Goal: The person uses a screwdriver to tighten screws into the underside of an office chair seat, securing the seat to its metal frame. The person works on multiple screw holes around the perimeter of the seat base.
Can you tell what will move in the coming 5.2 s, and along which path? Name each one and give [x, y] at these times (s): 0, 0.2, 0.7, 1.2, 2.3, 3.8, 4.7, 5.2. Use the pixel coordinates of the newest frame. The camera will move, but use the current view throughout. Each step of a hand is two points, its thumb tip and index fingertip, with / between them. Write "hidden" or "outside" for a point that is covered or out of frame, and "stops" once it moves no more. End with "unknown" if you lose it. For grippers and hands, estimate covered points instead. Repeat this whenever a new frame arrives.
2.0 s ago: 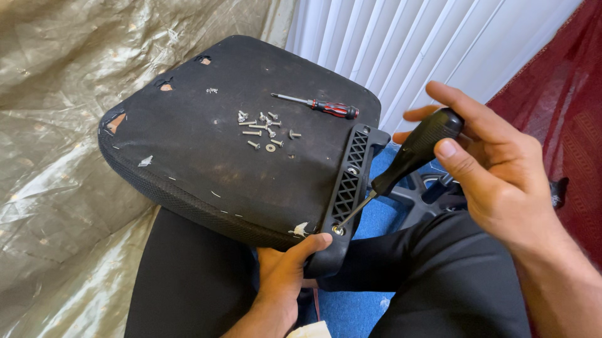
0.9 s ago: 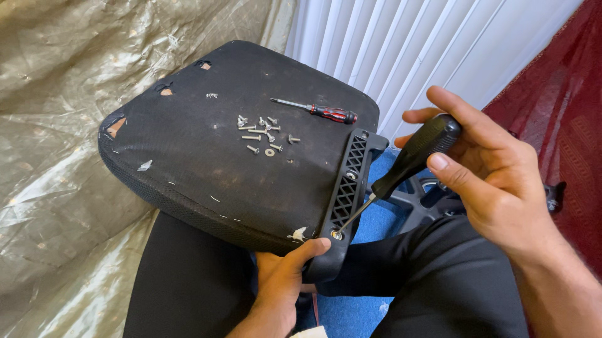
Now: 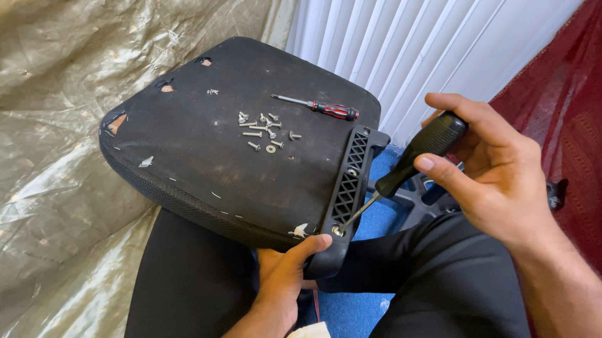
right hand: [421, 157]/[429, 97] [431, 157]/[432, 97] [435, 152]/[433, 96] [435, 144]/[433, 98] [435, 150]/[437, 94] [414, 163]/[428, 104] [428, 155]/[434, 101] [434, 147]/[433, 109]

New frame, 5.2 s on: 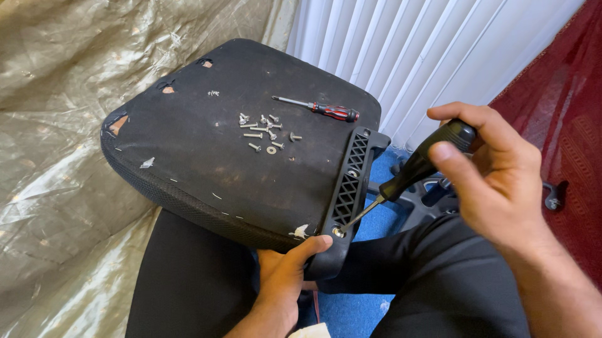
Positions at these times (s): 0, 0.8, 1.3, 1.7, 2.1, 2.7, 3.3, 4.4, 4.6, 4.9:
black-handled screwdriver: [417, 166] [447, 162] [464, 225] [459, 233] [456, 224] [456, 227] [384, 254] [377, 259] [378, 257] [380, 254]
black plastic armrest with lattice bracket: [348, 194] [346, 179] [361, 160] [361, 160] [361, 160] [361, 160] [356, 212] [360, 210] [361, 209] [368, 208]
metal screw with washer: [339, 231] [358, 227] stops
metal screw: [277, 145] [277, 145] [277, 145] [277, 145] [291, 158] [355, 175] [350, 176] [354, 178] [355, 176] [360, 180]
left hand: [326, 236]/[287, 236] [322, 241]/[290, 219] [297, 265]/[301, 267] [283, 203]/[272, 199] [290, 178]/[289, 166] [353, 192]/[351, 188] [345, 190]/[347, 185] [349, 191]/[349, 187] [349, 189]/[349, 186] [354, 190]/[354, 186]
right hand: [434, 149]/[434, 111] [471, 137]/[487, 107] [503, 194]/[500, 186] [497, 203]/[494, 195] [490, 197]/[491, 187] [493, 198]/[492, 188] [373, 216]/[364, 217] [371, 216]/[362, 214] stops

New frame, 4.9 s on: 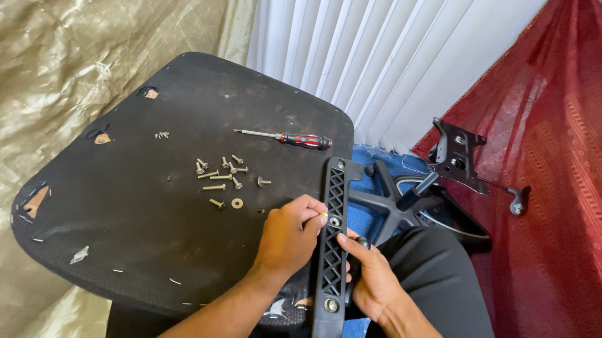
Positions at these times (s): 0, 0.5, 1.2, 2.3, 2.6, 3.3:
black-handled screwdriver: [353, 280] [350, 273] stops
black plastic armrest with lattice bracket: [334, 246] [327, 242] [323, 243] stops
metal screw: [324, 215] [314, 207] [311, 209] [324, 214] stops

